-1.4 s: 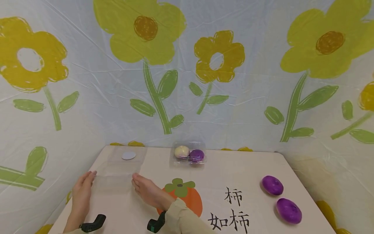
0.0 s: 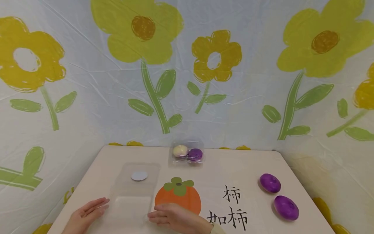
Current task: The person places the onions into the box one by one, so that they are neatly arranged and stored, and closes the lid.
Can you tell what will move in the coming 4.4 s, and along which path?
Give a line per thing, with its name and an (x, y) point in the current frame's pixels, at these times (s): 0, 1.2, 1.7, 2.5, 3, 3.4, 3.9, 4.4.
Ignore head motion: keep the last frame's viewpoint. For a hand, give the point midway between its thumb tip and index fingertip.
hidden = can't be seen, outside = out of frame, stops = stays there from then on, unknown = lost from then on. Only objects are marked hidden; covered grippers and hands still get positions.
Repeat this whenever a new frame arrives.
clear plastic clamshell box: (133, 197) (166, 201) (179, 201) (186, 201) stops
left hand: (105, 205) (142, 217) (156, 218) (164, 216) (164, 213) (166, 217) stops
right hand: (154, 211) (188, 218) (204, 219) (212, 216) (213, 216) (214, 214) (242, 195) (290, 190)

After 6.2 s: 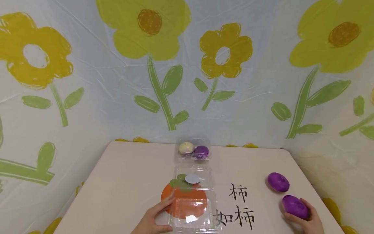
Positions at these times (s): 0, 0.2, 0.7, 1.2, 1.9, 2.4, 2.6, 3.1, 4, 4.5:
purple onion: (295, 207) (295, 207) (295, 206) (291, 203) (275, 195) (256, 190) (245, 189) (221, 190) (188, 204) (186, 206)
right hand: (297, 205) (298, 205) (298, 204) (292, 200) (277, 194) (256, 190) (245, 189) (220, 191) (186, 206) (183, 208)

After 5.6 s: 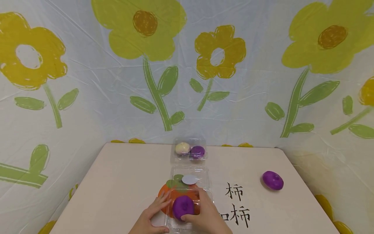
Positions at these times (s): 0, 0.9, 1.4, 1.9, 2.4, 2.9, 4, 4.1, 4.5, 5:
purple onion: (273, 180) (273, 180) (273, 180) (273, 180) (274, 180) (273, 177) (247, 179) (242, 181) (232, 187) (219, 197)
right hand: (187, 203) (259, 173) (285, 175) (279, 179) (279, 179) (278, 175) (248, 178) (242, 180) (232, 186) (217, 197)

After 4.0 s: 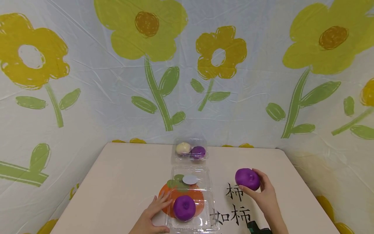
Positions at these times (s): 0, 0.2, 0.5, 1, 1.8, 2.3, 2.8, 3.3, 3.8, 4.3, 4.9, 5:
purple onion: (248, 179) (243, 181) (233, 187) (220, 197) (207, 210) (204, 212) stops
right hand: (249, 178) (243, 180) (233, 186) (217, 197) (205, 210) (200, 214) (198, 214) (201, 203) (220, 180) (213, 184) stops

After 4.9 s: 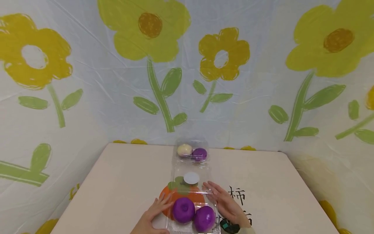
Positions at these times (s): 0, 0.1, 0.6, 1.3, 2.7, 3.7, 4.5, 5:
clear plastic clamshell box: (192, 199) (192, 199) (192, 199) (192, 197) (194, 197) (194, 206) stops
left hand: (171, 218) (171, 219) (170, 219) (172, 219) (171, 205) (170, 200) (166, 221) (171, 227)
right hand: (213, 188) (213, 188) (212, 189) (213, 185) (220, 171) (221, 205) (217, 219) (215, 229)

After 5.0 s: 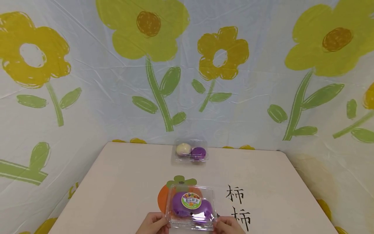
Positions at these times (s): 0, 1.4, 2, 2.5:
clear plastic clamshell box: (191, 207) (191, 189) stops
purple onion: (182, 204) (183, 186) stops
purple onion: (202, 211) (201, 191) stops
left hand: (170, 226) (174, 204) stops
right hand: (214, 228) (213, 202) stops

